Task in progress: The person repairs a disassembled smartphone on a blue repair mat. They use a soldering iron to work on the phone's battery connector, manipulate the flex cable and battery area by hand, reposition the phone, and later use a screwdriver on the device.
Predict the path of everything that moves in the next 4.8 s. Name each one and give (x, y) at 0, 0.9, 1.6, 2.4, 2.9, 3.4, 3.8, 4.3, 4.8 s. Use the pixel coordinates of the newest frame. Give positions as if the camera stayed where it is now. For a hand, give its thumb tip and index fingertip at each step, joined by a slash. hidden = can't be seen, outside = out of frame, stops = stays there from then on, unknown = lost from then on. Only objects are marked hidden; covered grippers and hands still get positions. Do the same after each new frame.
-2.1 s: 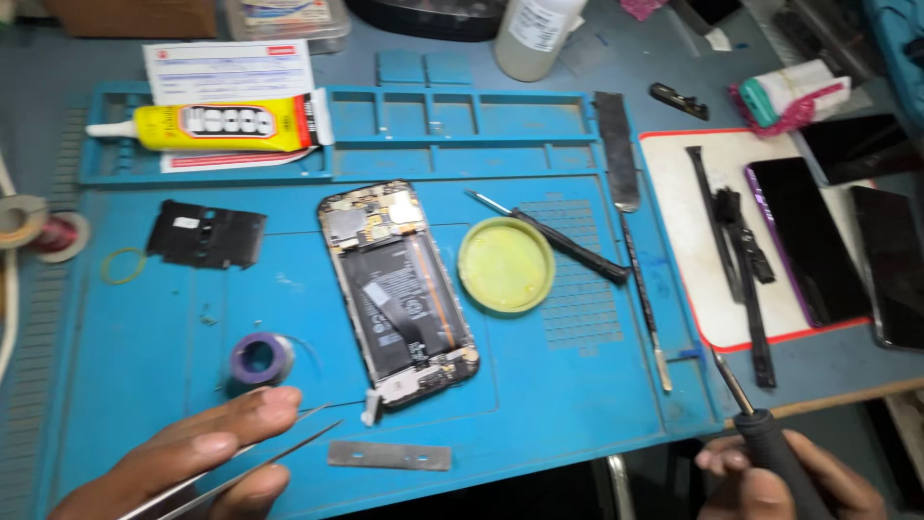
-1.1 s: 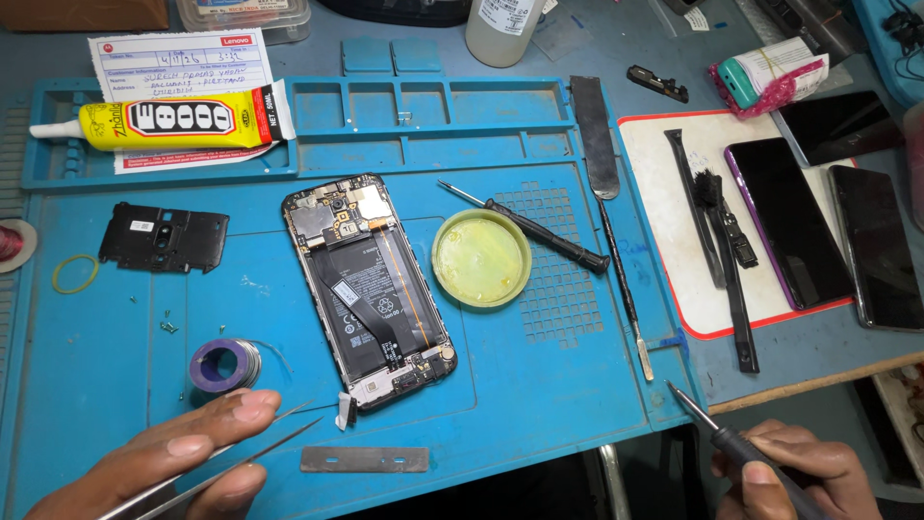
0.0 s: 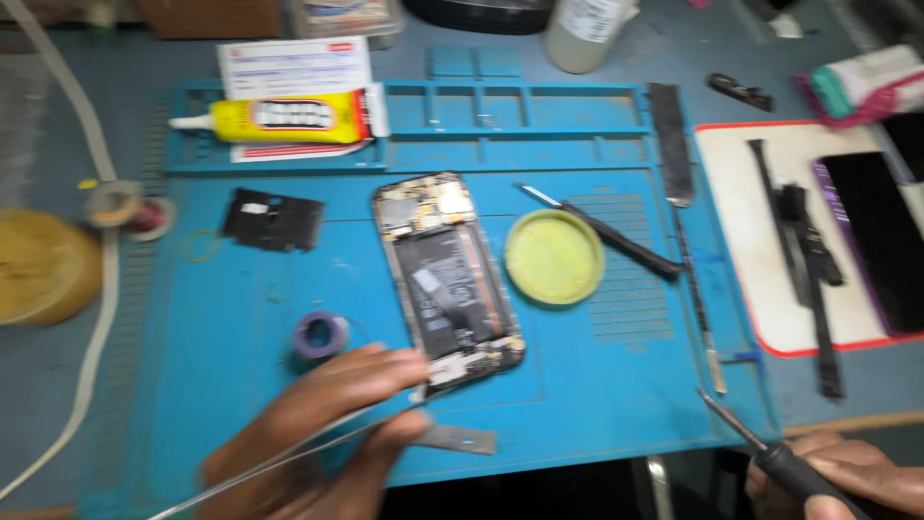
soldering iron: (785, 467) (597, 396) (592, 393) (571, 383) stops
metal tweezers: (289, 456) (434, 367) (440, 346) (466, 310) stops
left hand: (412, 421)/(385, 386) (482, 368)/(461, 341) (477, 352)/(457, 331) (482, 331)/(458, 310) stops
right hand: (779, 475)/(749, 457) (605, 398)/(614, 378) (601, 390)/(608, 371) (571, 377)/(584, 364) (561, 378)/(574, 363) (563, 378)/(576, 365) (572, 382)/(582, 363) stops

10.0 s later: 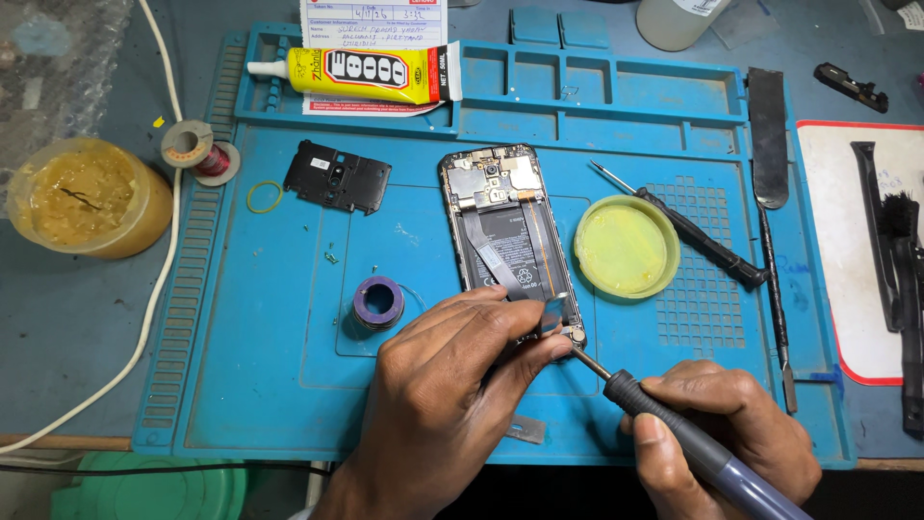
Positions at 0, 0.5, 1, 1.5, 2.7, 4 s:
soldering iron: (648, 412) (648, 412) (659, 414) (708, 414) outside outside
metal tweezers: (552, 315) (543, 316) (507, 360) (322, 294) (312, 345) (312, 345)
left hand: (563, 346)/(541, 317) (562, 350)/(540, 321) (566, 368)/(537, 329) (300, 355)/(274, 319) outside (325, 502)/(295, 452)
right hand: (650, 403)/(663, 394) (651, 401)/(664, 392) (658, 410)/(672, 396) (732, 423)/(733, 399) outside outside/(432, 485)

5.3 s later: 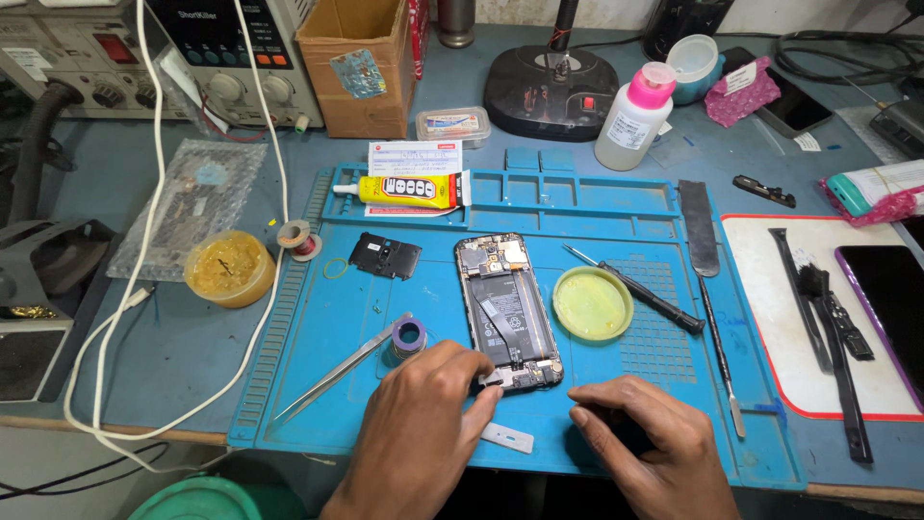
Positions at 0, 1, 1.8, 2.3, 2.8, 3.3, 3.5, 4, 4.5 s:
left hand: (496, 393)/(488, 367) (492, 391)/(496, 370) (499, 382)/(503, 369) (498, 385)/(505, 368) (496, 389)/(504, 368) (493, 399)/(506, 373) (494, 399)/(507, 367) (515, 385)/(514, 359) (517, 361)/(511, 356)
right hand: (580, 418)/(579, 395) (582, 418)/(582, 395) (580, 418)/(580, 395) (574, 423)/(569, 390) (551, 425)/(525, 377) (554, 424)/(526, 375) (557, 427)/(527, 376) (561, 418)/(542, 381) (541, 400)/(532, 374)

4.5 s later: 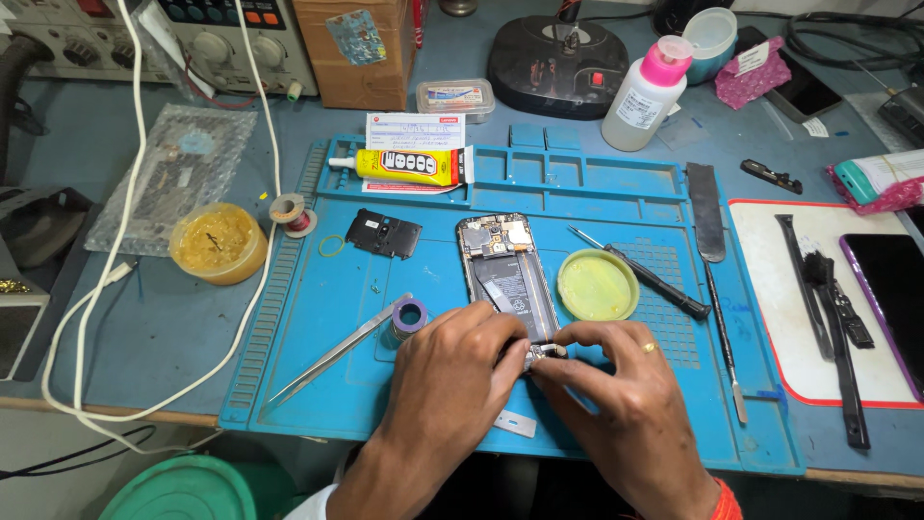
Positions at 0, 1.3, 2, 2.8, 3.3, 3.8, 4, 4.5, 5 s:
left hand: (524, 346)/(517, 341) (494, 392)/(500, 360) (485, 388)/(489, 362) (484, 388)/(486, 362) (483, 387)/(485, 361) (477, 396)/(489, 356) (484, 401)/(497, 353) (483, 408)/(501, 355) (491, 405)/(507, 358)
right hand: (547, 386)/(540, 360) (566, 421)/(540, 365) (551, 283)/(510, 242) (546, 276)/(506, 247) (518, 273)/(463, 236) (565, 306)/(525, 269) (576, 358)/(550, 330) (561, 365)/(520, 337) (559, 393)/(539, 358)

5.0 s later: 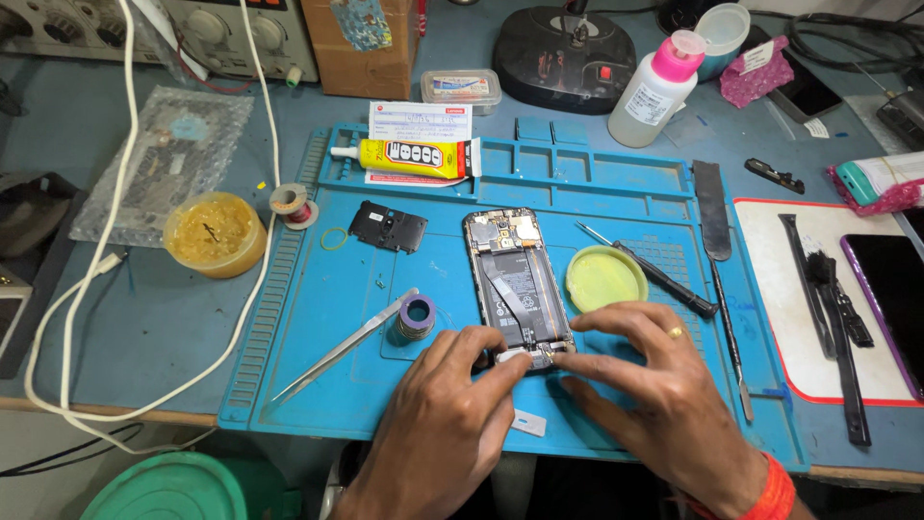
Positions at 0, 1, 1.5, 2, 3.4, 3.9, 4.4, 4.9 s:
left hand: (508, 405)/(525, 357) (501, 394)/(516, 364) (505, 397)/(519, 364) (503, 396)/(525, 351) (511, 388)/(539, 340) (504, 387)/(530, 341) (518, 381)/(515, 354) (514, 369)/(512, 362)
right hand: (575, 393)/(557, 358) (549, 358)/(539, 340) (537, 355)/(548, 319) (601, 353)/(599, 324) (611, 377)/(574, 345) (596, 369)/(548, 338) (598, 371)/(550, 332) (594, 375)/(560, 344)

